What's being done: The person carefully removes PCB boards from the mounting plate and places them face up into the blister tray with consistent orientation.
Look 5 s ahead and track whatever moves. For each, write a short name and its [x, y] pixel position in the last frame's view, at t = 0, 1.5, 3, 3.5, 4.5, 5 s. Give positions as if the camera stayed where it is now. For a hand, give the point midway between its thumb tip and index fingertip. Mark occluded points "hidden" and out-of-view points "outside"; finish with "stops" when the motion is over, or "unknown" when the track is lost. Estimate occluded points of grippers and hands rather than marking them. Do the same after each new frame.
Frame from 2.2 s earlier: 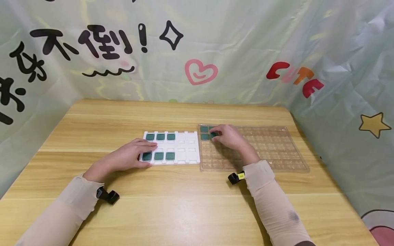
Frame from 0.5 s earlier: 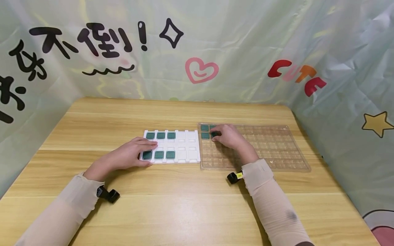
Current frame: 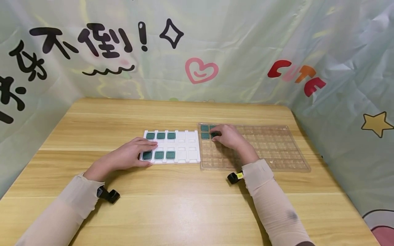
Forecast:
right hand: [214, 135] [194, 133] [172, 135] stops

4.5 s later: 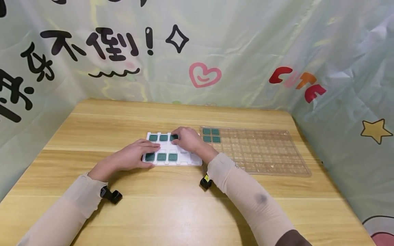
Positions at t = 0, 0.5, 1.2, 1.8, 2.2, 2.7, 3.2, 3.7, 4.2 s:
green square PCB board: [174, 137] [175, 137] [175, 136] [179, 135] [182, 135] [186, 136] [192, 138] [198, 139] [202, 143]

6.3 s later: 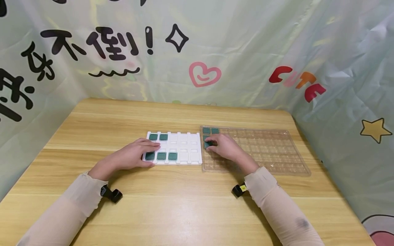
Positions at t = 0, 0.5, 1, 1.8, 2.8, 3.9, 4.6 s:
right hand: [208, 145] [208, 145] [208, 145] [208, 146] [203, 144] [177, 152] [172, 155]

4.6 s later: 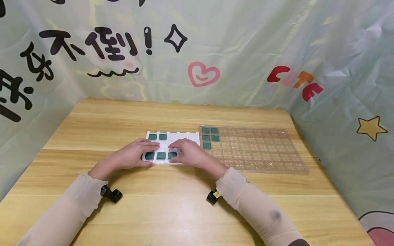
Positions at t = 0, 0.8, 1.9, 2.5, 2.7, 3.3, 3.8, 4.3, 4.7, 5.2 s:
green square PCB board: [172, 156] [172, 155] [173, 155] [173, 152] [174, 150] [181, 147] [188, 146] [198, 143] [206, 142] [215, 142]
right hand: [172, 155] [171, 156] [170, 157] [171, 154] [173, 152] [179, 150] [187, 147] [198, 145] [205, 143] [214, 142]

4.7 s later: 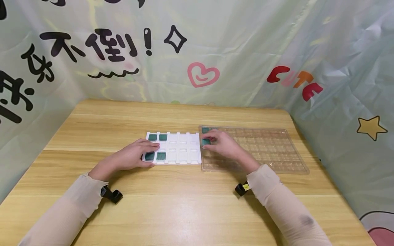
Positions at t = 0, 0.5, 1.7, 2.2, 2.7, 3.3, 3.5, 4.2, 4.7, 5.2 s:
green square PCB board: [206, 142] [215, 142] [217, 145] [217, 145] [217, 146] [216, 145] [216, 145] hidden hidden hidden
right hand: [205, 143] [213, 143] [216, 146] [216, 146] [216, 146] [216, 146] [216, 146] [206, 143] [193, 140] [182, 137]

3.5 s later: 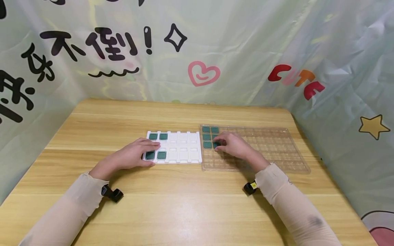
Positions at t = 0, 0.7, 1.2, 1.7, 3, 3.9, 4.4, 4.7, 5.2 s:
right hand: [217, 145] [206, 142] [193, 139] [182, 137] [166, 135] stops

